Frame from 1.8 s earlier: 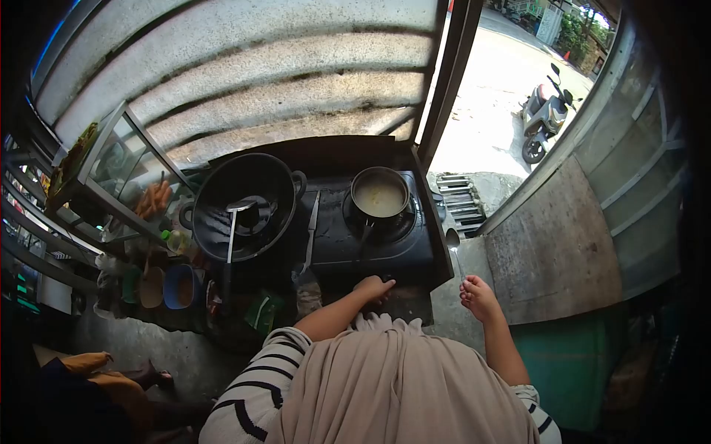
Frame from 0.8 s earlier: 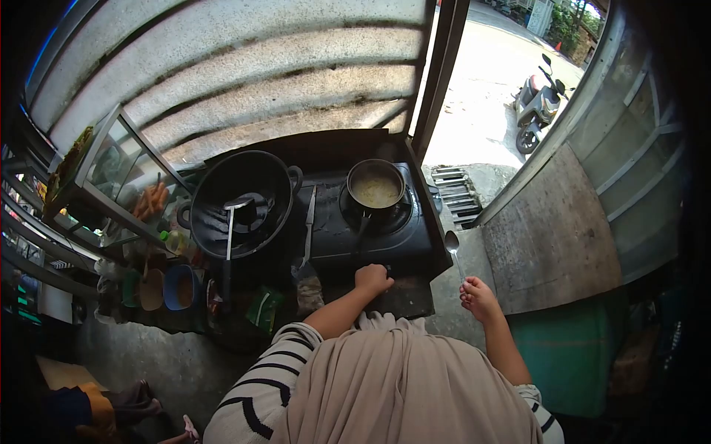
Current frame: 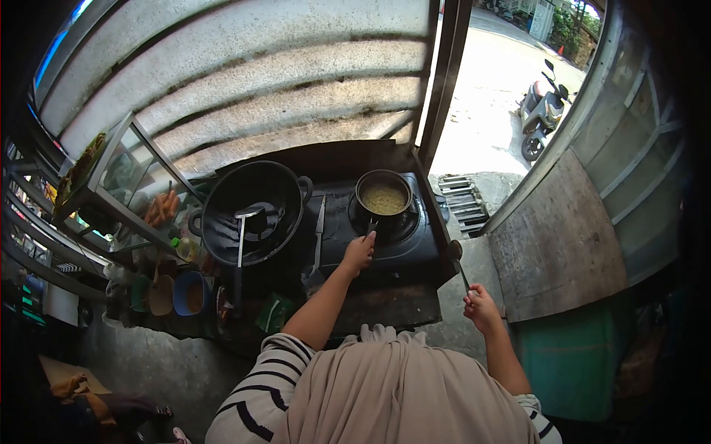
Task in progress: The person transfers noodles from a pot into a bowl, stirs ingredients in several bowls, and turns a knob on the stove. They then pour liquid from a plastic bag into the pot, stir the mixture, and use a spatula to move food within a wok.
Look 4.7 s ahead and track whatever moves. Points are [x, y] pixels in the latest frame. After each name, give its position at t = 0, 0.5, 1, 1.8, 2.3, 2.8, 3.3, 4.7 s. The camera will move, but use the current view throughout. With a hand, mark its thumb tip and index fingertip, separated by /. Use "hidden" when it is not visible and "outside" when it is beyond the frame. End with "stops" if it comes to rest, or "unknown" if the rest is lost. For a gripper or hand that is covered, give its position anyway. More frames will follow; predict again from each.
small saucepan with black handle: [383, 195] [341, 206] [200, 282] [134, 301] [119, 299] [125, 296] [130, 294] [131, 289]
metal spoon: [460, 265] [387, 214] [195, 276] [132, 296] [117, 284] [131, 291] [145, 295] [139, 298]
cooked yellow noodles: [383, 201] [338, 214] [191, 297] [132, 305] [113, 293] [122, 296] [130, 296] [120, 305]
left hand: [375, 234]/[375, 245] [320, 263]/[319, 278] [189, 346]/[197, 356] [134, 346]/[140, 355] [115, 334]/[119, 343] [117, 330]/[122, 337] [121, 327]/[126, 335] [118, 321]/[122, 327]
right hand: [470, 293]/[470, 290] [430, 211]/[425, 214] [195, 270]/[199, 268] [137, 281]/[139, 289] [121, 274]/[122, 281] [136, 288]/[137, 292] [150, 293]/[151, 298] [143, 294]/[144, 301]

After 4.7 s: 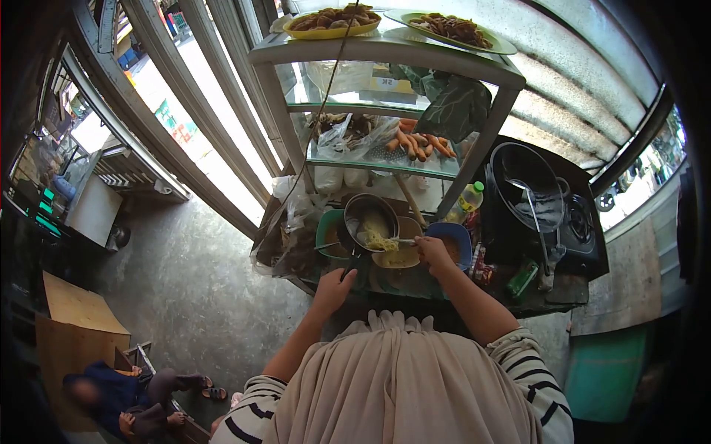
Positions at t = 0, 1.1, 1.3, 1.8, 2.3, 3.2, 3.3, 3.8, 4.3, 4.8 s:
metal spoon: [399, 241] [385, 227] [383, 231] [397, 232] [394, 241] [396, 241] [396, 241] [395, 240] [404, 239] [395, 242]
cooked yellow noodles: [383, 245] [390, 261] stops
right hand: [417, 237]/[414, 246] [404, 232]/[399, 225] [385, 238]/[384, 234] [404, 250]/[403, 244] [396, 264]/[391, 256] [410, 270]/[404, 256] [401, 273]/[393, 260] [408, 267]/[400, 255] [418, 268]/[413, 257] [402, 263]/[394, 252]

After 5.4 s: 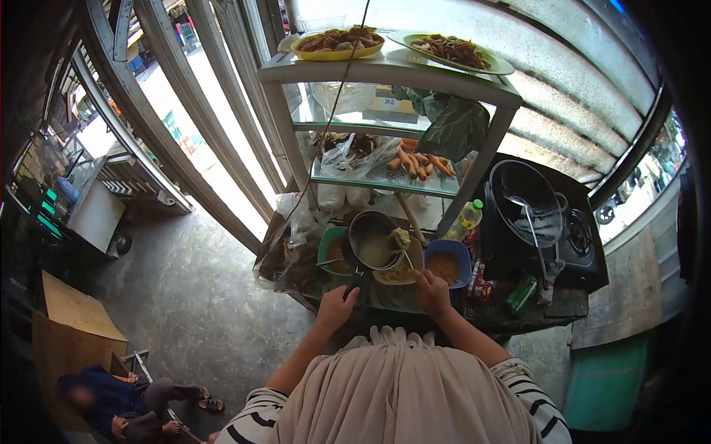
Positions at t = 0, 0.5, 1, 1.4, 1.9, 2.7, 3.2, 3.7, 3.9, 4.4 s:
small saucepan with black handle: [374, 241] [375, 242] [372, 243] [369, 241] [373, 241] [370, 241] [371, 234] [358, 233] [357, 233] [363, 238]
metal spoon: [407, 255] [395, 260] [395, 256] [400, 250] [390, 263] [401, 246] [392, 253] [417, 251] [418, 251] [423, 238]
left hand: [357, 290]/[348, 297] [357, 290]/[348, 297] [357, 292]/[347, 298] [355, 290]/[346, 296] [355, 293]/[345, 298] [351, 292]/[341, 298] [353, 286]/[343, 294] [343, 284]/[334, 294] stops
right hand: [419, 284]/[412, 274] [400, 285]/[392, 276] [407, 286]/[402, 276] [416, 282]/[410, 272] [405, 264]/[398, 262] [418, 242]/[413, 242] [423, 250]/[414, 250] [450, 251]/[443, 251] [451, 249]/[445, 248] [446, 240]/[438, 238]

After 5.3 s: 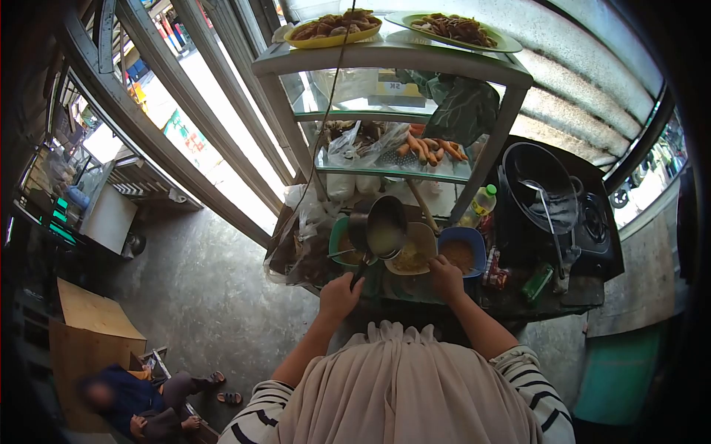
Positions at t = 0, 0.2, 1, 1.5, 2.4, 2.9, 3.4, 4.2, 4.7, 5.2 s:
right hand: [431, 269]/[428, 263] [438, 268]/[437, 265] [428, 247]/[428, 248] [438, 244]/[438, 242] [432, 245]/[432, 241] [433, 243]/[434, 242] [433, 243]/[434, 242] [431, 239]/[433, 238] [436, 233]/[436, 230] [432, 234]/[428, 235]

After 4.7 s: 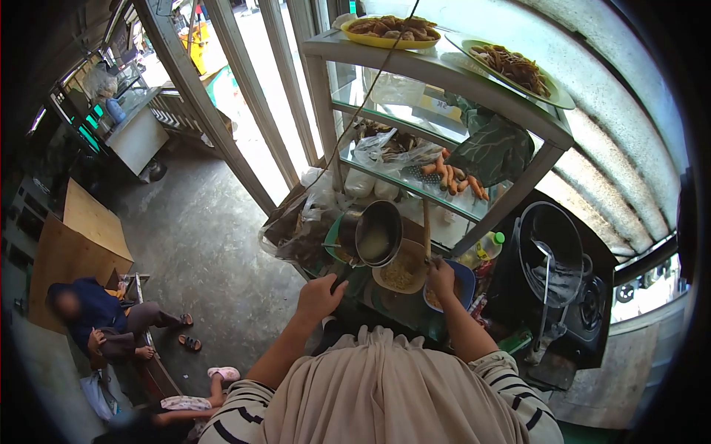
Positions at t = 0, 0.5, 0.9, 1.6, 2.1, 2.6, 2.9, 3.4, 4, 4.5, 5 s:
metal spoon: [417, 269] [415, 269] [413, 265] [416, 268] [410, 269] [414, 267] [415, 268] [416, 272] [433, 263] [447, 275] [454, 308]
right hand: [431, 260]/[432, 257] [427, 260]/[424, 259] [427, 263]/[427, 260] [433, 261]/[435, 258] [434, 267]/[427, 267] [431, 264]/[432, 263] [428, 266]/[427, 266] [430, 267]/[431, 264] [446, 266]/[444, 263] [466, 280]/[463, 278] [481, 326]/[476, 322]

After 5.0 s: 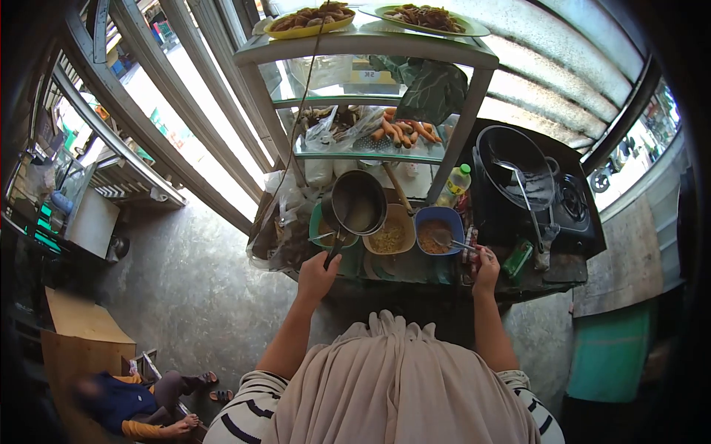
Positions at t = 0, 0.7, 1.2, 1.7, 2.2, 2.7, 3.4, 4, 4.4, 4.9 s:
small saucepan with black handle: [357, 203] [435, 212] [577, 246] [601, 219] [584, 189] stops
metal spoon: [453, 242] [512, 305] [570, 340] [589, 338] [597, 301] [598, 300] [587, 280] [576, 246] [564, 218] [556, 210]
left hand: [338, 257]/[328, 265] [407, 271]/[397, 284] [560, 285]/[551, 296] [592, 246]/[586, 258] [584, 207]/[580, 217] [583, 207]/[580, 217] [574, 271]/[568, 268] [519, 268]/[510, 276] [434, 203]/[428, 205] [414, 169]/[410, 169]
right hand: [484, 247]/[478, 246] [534, 321]/[528, 317] [583, 356]/[580, 353] [595, 356]/[594, 352] [604, 320]/[602, 315] [607, 318]/[604, 313] [598, 288]/[595, 286] [579, 264]/[578, 258] [565, 228]/[562, 231] [554, 222]/[553, 220]

